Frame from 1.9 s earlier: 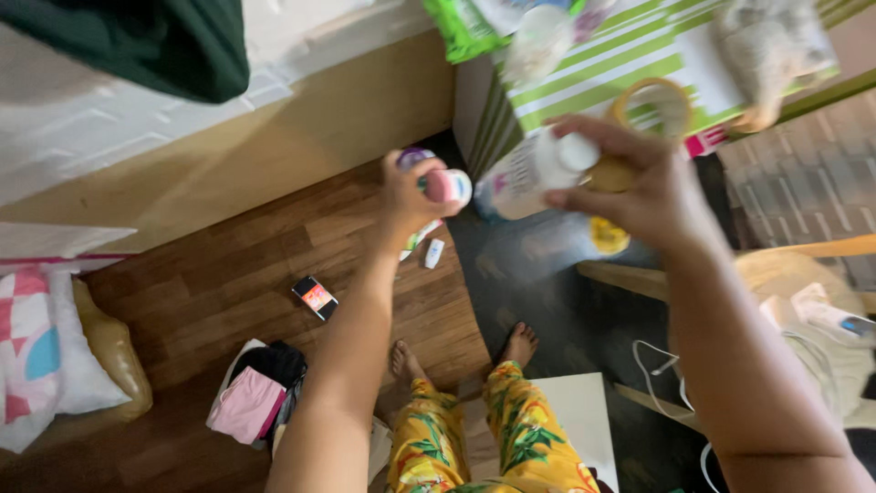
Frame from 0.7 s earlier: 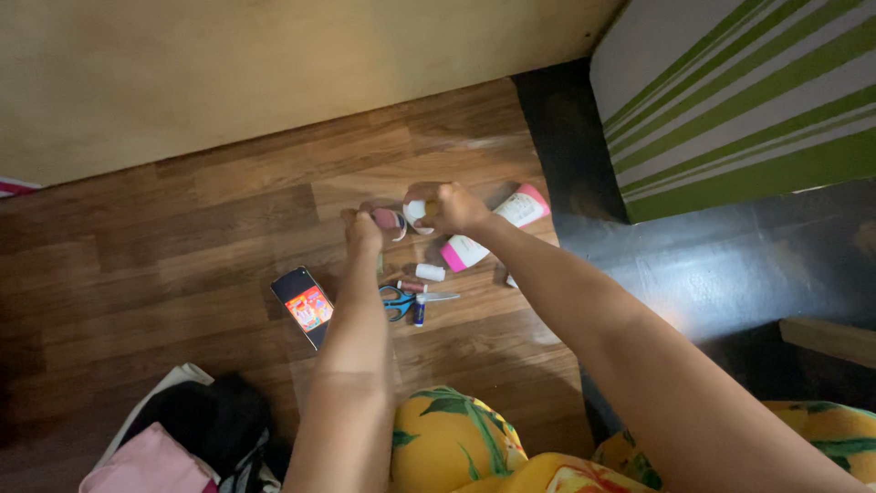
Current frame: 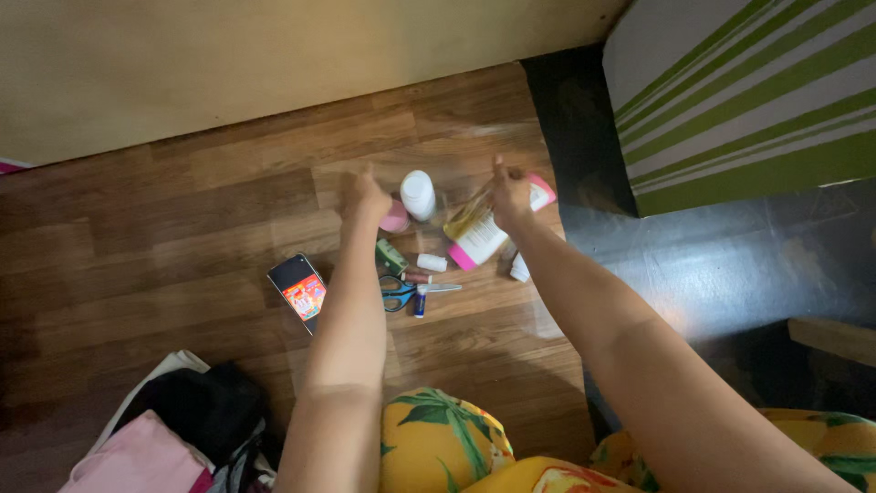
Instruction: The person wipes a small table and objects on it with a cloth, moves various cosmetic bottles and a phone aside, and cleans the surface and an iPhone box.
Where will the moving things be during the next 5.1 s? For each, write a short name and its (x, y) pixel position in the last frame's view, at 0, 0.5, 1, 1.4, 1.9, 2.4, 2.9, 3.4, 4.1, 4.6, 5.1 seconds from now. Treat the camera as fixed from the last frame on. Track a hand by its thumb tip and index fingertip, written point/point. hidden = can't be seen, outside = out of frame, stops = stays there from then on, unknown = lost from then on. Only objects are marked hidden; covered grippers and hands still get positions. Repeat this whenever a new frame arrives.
small purple jar: (386, 172) (407, 152) stops
white and pink lotion bottle: (495, 227) (503, 227) (499, 225) (474, 260) (504, 270) stops
small white bottle with blue logo: (520, 267) (529, 248) (506, 270) (500, 279) (532, 256) stops
green wipes pack with small blue box: hidden hidden hidden hidden hidden hidden hidden hidden hidden outside (491, 224)
left hand: (385, 197)/(369, 161) (511, 216)/(534, 171) (499, 237)/(527, 184) (488, 247)/(476, 218) (621, 89)/(602, 62) unknown
right hand: (497, 161)/(497, 174) (531, 228)/(526, 200) (504, 270)/(510, 219) (511, 265)/(515, 238) (542, 195)/(552, 170) unknown

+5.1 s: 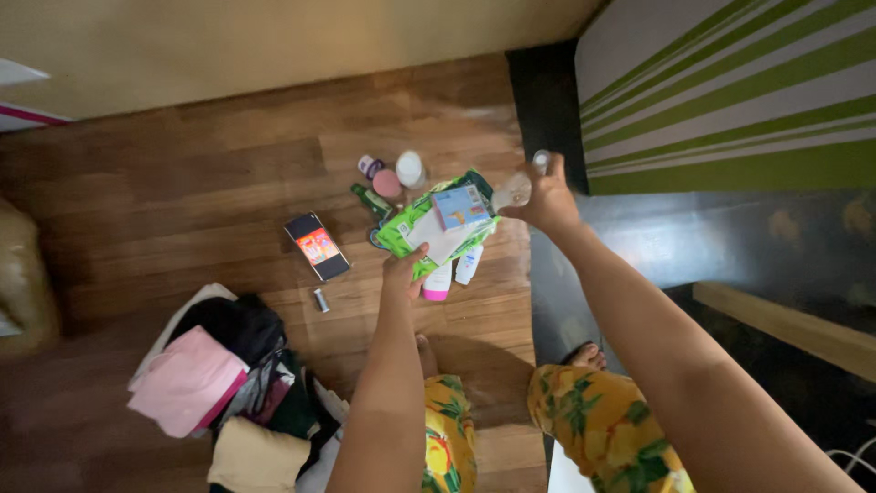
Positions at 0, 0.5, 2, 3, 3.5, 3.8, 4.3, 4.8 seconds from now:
green wipes pack with small blue box: (438, 225) (435, 228) (481, 207) stops
clear cotton swab container: (512, 193) (491, 229) hidden (556, 248) stops
small clear purple spray bottle: (541, 164) (515, 214) hidden (546, 212) stops
green and white striped table: (732, 103) (732, 103) (732, 103) outside outside outside outside outside
left hand: (426, 247)/(418, 237) (425, 240)/(397, 233) outside/(816, 31) (764, 125)/(799, 108) (799, 123)/(816, 118) (799, 133)/(810, 136) (741, 157)/(760, 150) (693, 158)/(705, 157)
right hand: (505, 216)/(521, 167) (484, 248)/(500, 207) outside outside outside outside outside outside

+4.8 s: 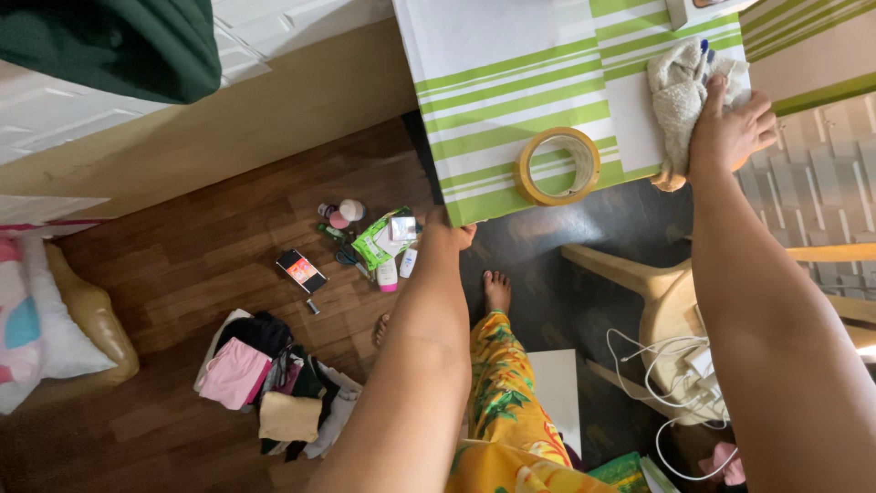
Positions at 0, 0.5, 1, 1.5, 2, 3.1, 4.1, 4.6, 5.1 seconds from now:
green and white striped table: (568, 75) (569, 89) (577, 85) (565, 93) (560, 83) (575, 81) (570, 84) (572, 88) (567, 92)
left hand: (457, 201)/(458, 201) (445, 210)/(451, 214) (448, 213)/(464, 215) (451, 222)/(464, 215) (452, 218)/(474, 221) (445, 208)/(439, 233) (455, 215)/(486, 225) (448, 215)/(479, 224) (437, 214)/(468, 225)
right hand: (713, 83)/(752, 97) (714, 93)/(751, 107) (735, 84)/(805, 61) (412, 63)/(409, 11) (392, 58)/outside (415, 50)/(417, 1) (412, 57)/(417, 12) (412, 55)/(415, 13) (408, 51)/(412, 9)

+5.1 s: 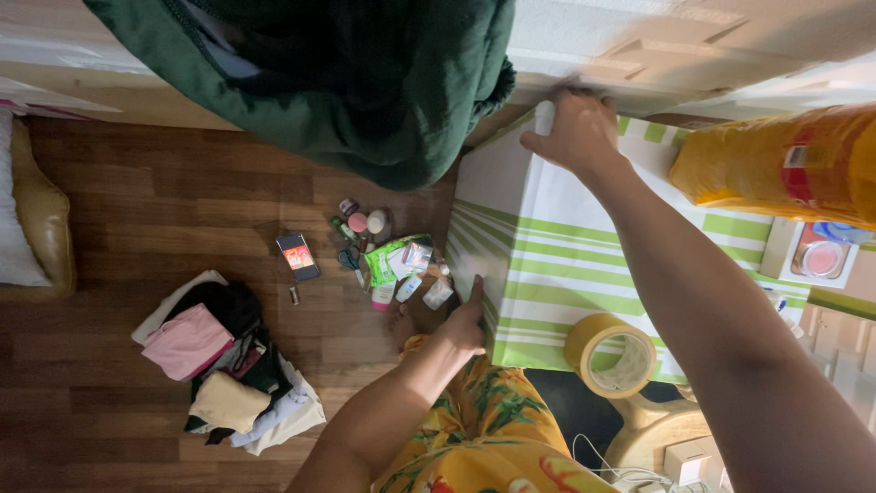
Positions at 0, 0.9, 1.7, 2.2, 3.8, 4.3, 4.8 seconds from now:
green and white striped table: (657, 246) (652, 248) (646, 248) (632, 242) (617, 227) (638, 212) (634, 223)
left hand: (476, 277)/(497, 294) (521, 228)/(486, 202) (612, 138)/(603, 84) (597, 129)/(561, 70) (476, 254)/(508, 266) (455, 270)/(482, 283) (451, 283)/(483, 289)
right hand: (528, 141)/(546, 102) (521, 150)/(547, 104) (812, 284)/(785, 285) (798, 289)/(729, 294) (777, 254)/(754, 283) (665, 263)/(679, 238) (473, 150)/(490, 93)

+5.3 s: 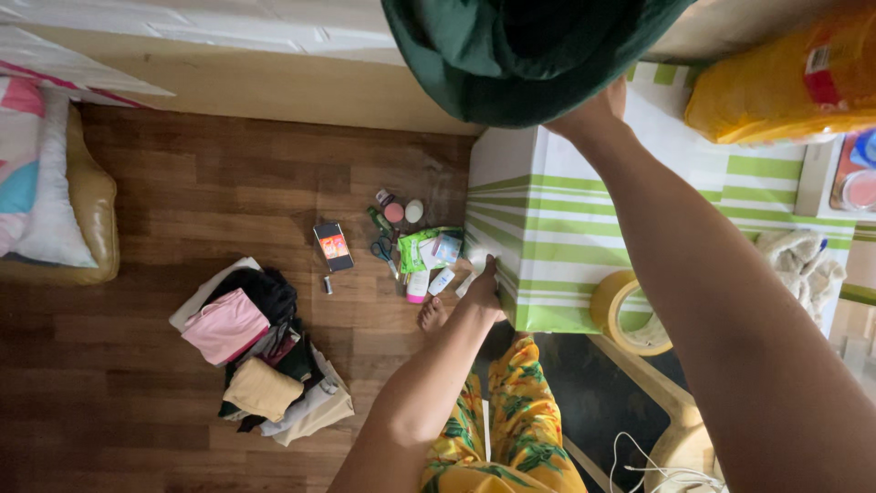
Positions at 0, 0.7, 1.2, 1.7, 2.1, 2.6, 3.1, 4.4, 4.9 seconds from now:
green and white striped table: (684, 199) (676, 207) (672, 211) (658, 203) (662, 206) (666, 209) (657, 207) (684, 203) (666, 206)
left hand: (492, 255)/(516, 262) (490, 253)/(511, 270) (522, 153)/(498, 144) (572, 116)/(524, 137) (569, 119)/(520, 142) (559, 130)/(517, 146) (557, 122)/(518, 136) (487, 261)/(501, 249) (476, 256)/(489, 243)
right hand: (512, 104)/(535, 67) (538, 142)/(558, 90) outside outside/(800, 178) outside/(820, 170) outside/(824, 159) outside/(838, 187) (502, 251)/(517, 246) (474, 279)/(505, 254)

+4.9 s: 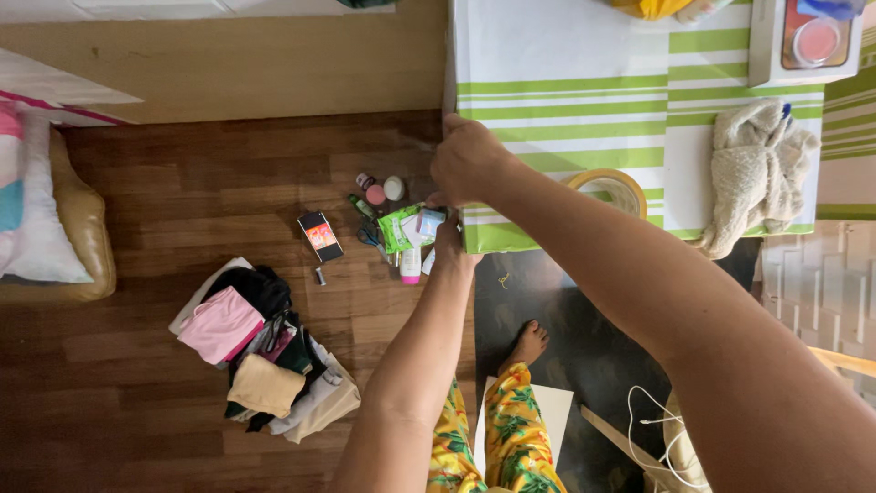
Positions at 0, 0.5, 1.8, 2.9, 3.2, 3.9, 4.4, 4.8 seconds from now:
green and white striped table: (637, 116) (649, 114) (719, 119) stops
yellow tape roll: (605, 200) (605, 200) (570, 181) (538, 189) (511, 189) (493, 185) (525, 163) (557, 159)
off-white cloth: (757, 170) (757, 170) (625, 172) (598, 194) (623, 193) (525, 80) (545, 115) (669, 164)
left hand: (456, 211)/(468, 197) (461, 204)/(469, 193) (576, 220)/(567, 138) (554, 228)/(506, 137) (529, 225)/(478, 133) (505, 231)/(473, 124) (532, 210)/(505, 102) (564, 205)/(547, 103)
right hand: (436, 213)/(466, 184) (444, 195)/(461, 176) (605, 187)/(631, 145) (581, 211)/(590, 158) (584, 239)/(575, 191) (497, 123)/(476, 82) (497, 155)/(507, 109) (621, 200)/(634, 159)

